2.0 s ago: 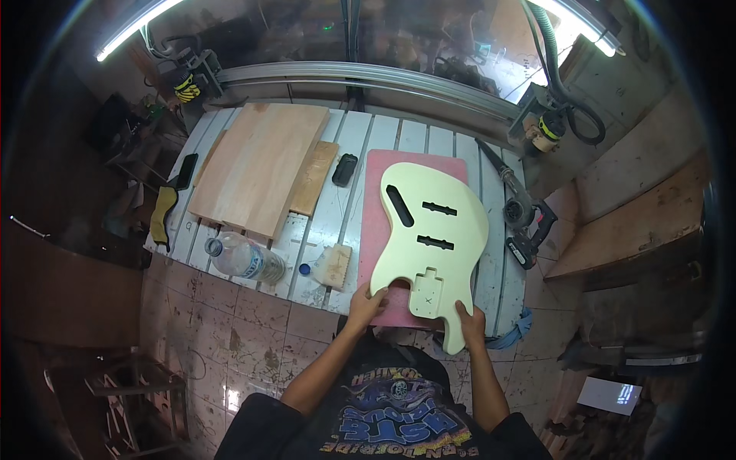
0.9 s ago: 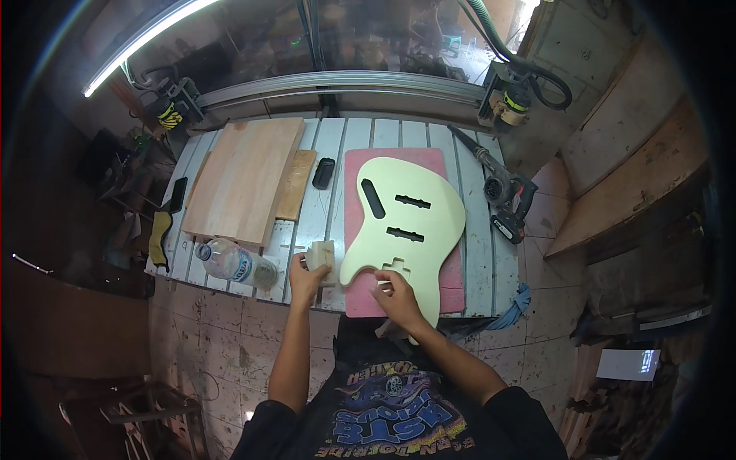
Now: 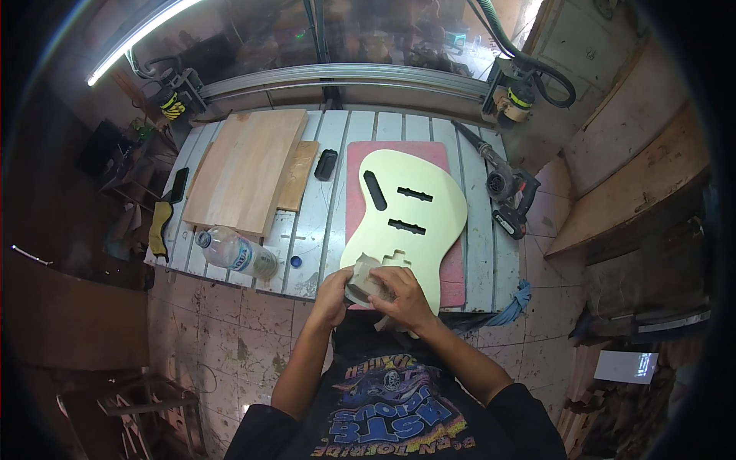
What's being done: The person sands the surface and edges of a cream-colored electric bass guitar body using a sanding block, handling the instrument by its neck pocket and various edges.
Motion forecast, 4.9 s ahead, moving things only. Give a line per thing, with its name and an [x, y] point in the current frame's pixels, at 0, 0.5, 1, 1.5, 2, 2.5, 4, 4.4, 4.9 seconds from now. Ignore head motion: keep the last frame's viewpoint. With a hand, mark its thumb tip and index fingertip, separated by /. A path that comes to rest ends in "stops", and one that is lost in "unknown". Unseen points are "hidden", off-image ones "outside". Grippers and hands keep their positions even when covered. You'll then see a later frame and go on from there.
sanding block with sandpaper: [368, 279] [374, 286] [391, 277] [395, 282] [429, 293] [410, 239] [386, 274] [387, 273] [415, 227]
pink foam mat: [403, 222] [403, 222] [403, 222] [403, 222] [403, 222] [401, 208] stops
left hand: [350, 271]/[364, 268] [359, 276]/[371, 270] [384, 282]/[385, 261] [396, 289]/[387, 267] [352, 252]/[337, 232] [382, 237]/[358, 196] [379, 242]/[356, 197] stops
right hand: [373, 300]/[375, 272] [380, 307]/[379, 280] [394, 291]/[398, 266] [393, 302]/[399, 278] [425, 296]/[431, 283] [410, 254]/[411, 233] [391, 288]/[383, 267] [393, 289]/[386, 268] [408, 254]/[406, 231]

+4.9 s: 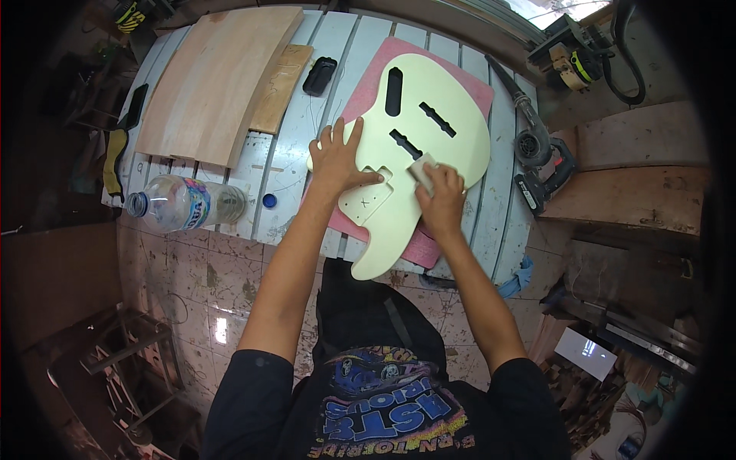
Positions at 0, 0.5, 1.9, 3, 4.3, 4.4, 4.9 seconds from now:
sanding block with sandpaper: [425, 172] [377, 235] [422, 176] [370, 268] [405, 224] [393, 235] [363, 273]
left hand: [377, 185]/[357, 122] [373, 183]/[353, 122] [360, 186]/[355, 124] unknown
right hand: [410, 203]/[414, 176] [382, 246]/[378, 222] [412, 198]/[415, 174] [374, 282]/[373, 263] [398, 244]/[403, 224] [387, 255]/[393, 236] [366, 285]/[367, 266]

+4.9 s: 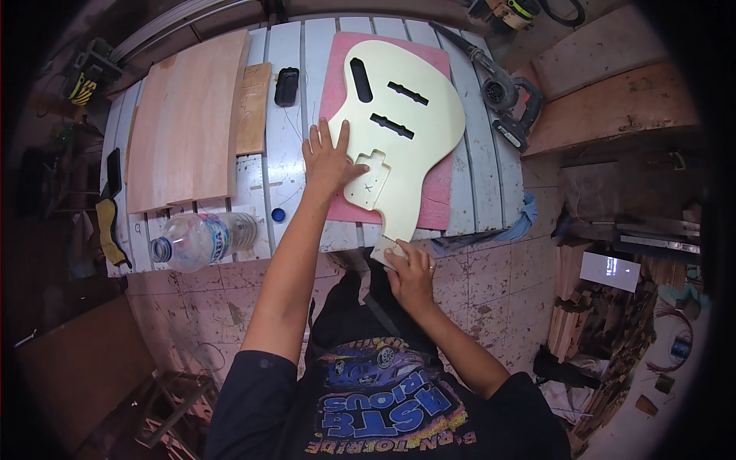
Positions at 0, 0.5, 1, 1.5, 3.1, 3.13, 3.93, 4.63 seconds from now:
sanding block with sandpaper: [389, 253] [403, 216] [422, 189] [406, 227] [389, 130] [390, 134] [385, 129] [398, 157]
right hand: [395, 264]/[391, 245] [406, 236]/[404, 216] [413, 216]/[415, 195] [407, 247]/[405, 227] [396, 147]/[389, 127] [400, 157]/[393, 138] [396, 157]/[389, 137] [406, 174]/[398, 156]

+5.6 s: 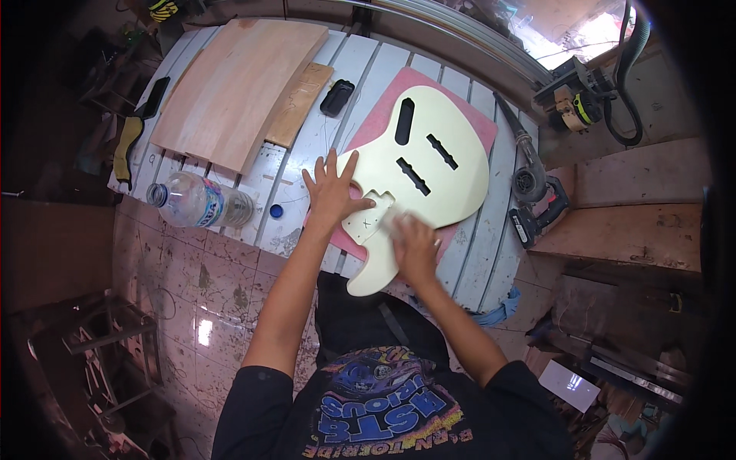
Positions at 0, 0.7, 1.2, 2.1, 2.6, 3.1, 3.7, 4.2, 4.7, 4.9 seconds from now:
sanding block with sandpaper: [396, 223] [413, 194] [384, 232] [361, 287] [475, 226] [461, 245] [393, 255] [372, 273] [401, 225] [364, 286]
left hand: [369, 209]/[353, 155] [368, 207]/[352, 153] [366, 207]/[350, 153] [365, 206]/[349, 153] [384, 275]/[372, 237] [419, 254]/[413, 215] [360, 297]/[353, 268] stops
right hand: [393, 242]/[393, 221] [401, 225]/[404, 203] [387, 247]/[386, 227] [371, 293]/[364, 276] [490, 223]/[476, 209] [480, 242]/[458, 227] [391, 275]/[393, 251] [375, 285]/[373, 263] [388, 259]/[389, 235] [377, 292]/[373, 272]

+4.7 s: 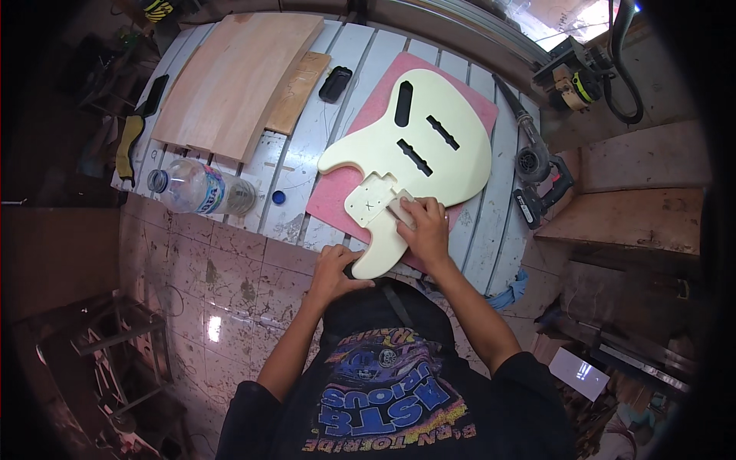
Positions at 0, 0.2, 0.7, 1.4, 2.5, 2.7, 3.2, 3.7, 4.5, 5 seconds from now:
sanding block with sandpaper: [404, 208] [369, 270] [430, 203] [402, 217] [477, 146] [442, 182] [441, 187] [443, 175] [431, 189] [412, 206]
left hand: [369, 287]/[362, 255] [367, 286]/[359, 255] [371, 267]/[361, 242] [376, 179]/[341, 136] stops
right hand: [392, 242]/[392, 218] [382, 277]/[377, 256] [422, 221]/[427, 201] [407, 228]/[407, 205] [465, 166]/[473, 147] [449, 189]/[454, 167] [443, 199]/[445, 175] [448, 184]/[452, 162] [441, 197]/[445, 173] [421, 217]/[420, 189]

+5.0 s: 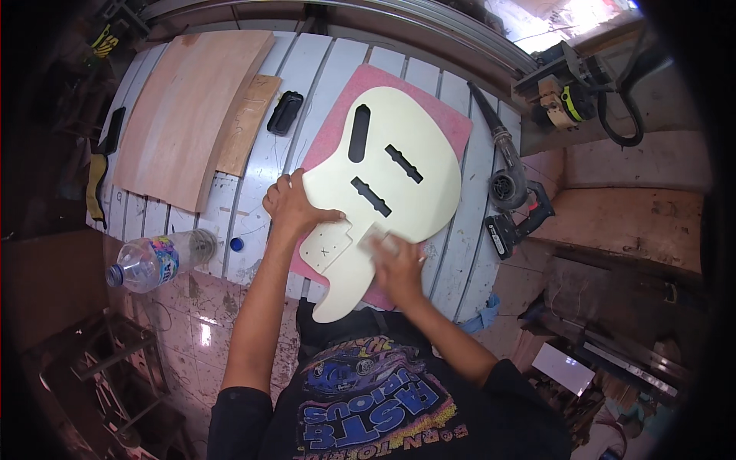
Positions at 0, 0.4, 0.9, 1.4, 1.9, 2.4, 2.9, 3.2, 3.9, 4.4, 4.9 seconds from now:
sanding block with sandpaper: [376, 242] [442, 170] [436, 171] [449, 160] [450, 166] [447, 166] [399, 182] [373, 234] [343, 170] [341, 174] [340, 177]
left hand: [338, 221]/[299, 172] [341, 219]/[302, 170] [340, 219]/[301, 170] [340, 218]/[303, 168] [338, 218]/[301, 168] [337, 217]/[301, 168] [320, 186]/[303, 168] [315, 183]/[306, 171] [314, 177]/[310, 171] stops
right hand: [387, 251]/[384, 225] [421, 200]/[424, 174] [418, 196]/[423, 174] [430, 182]/[437, 159] [427, 190]/[432, 169] [432, 185]/[437, 163] [389, 208]/[387, 184] [380, 244]/[366, 231] [356, 192]/[341, 177] [352, 195]/[339, 180] [351, 198]/[339, 183]

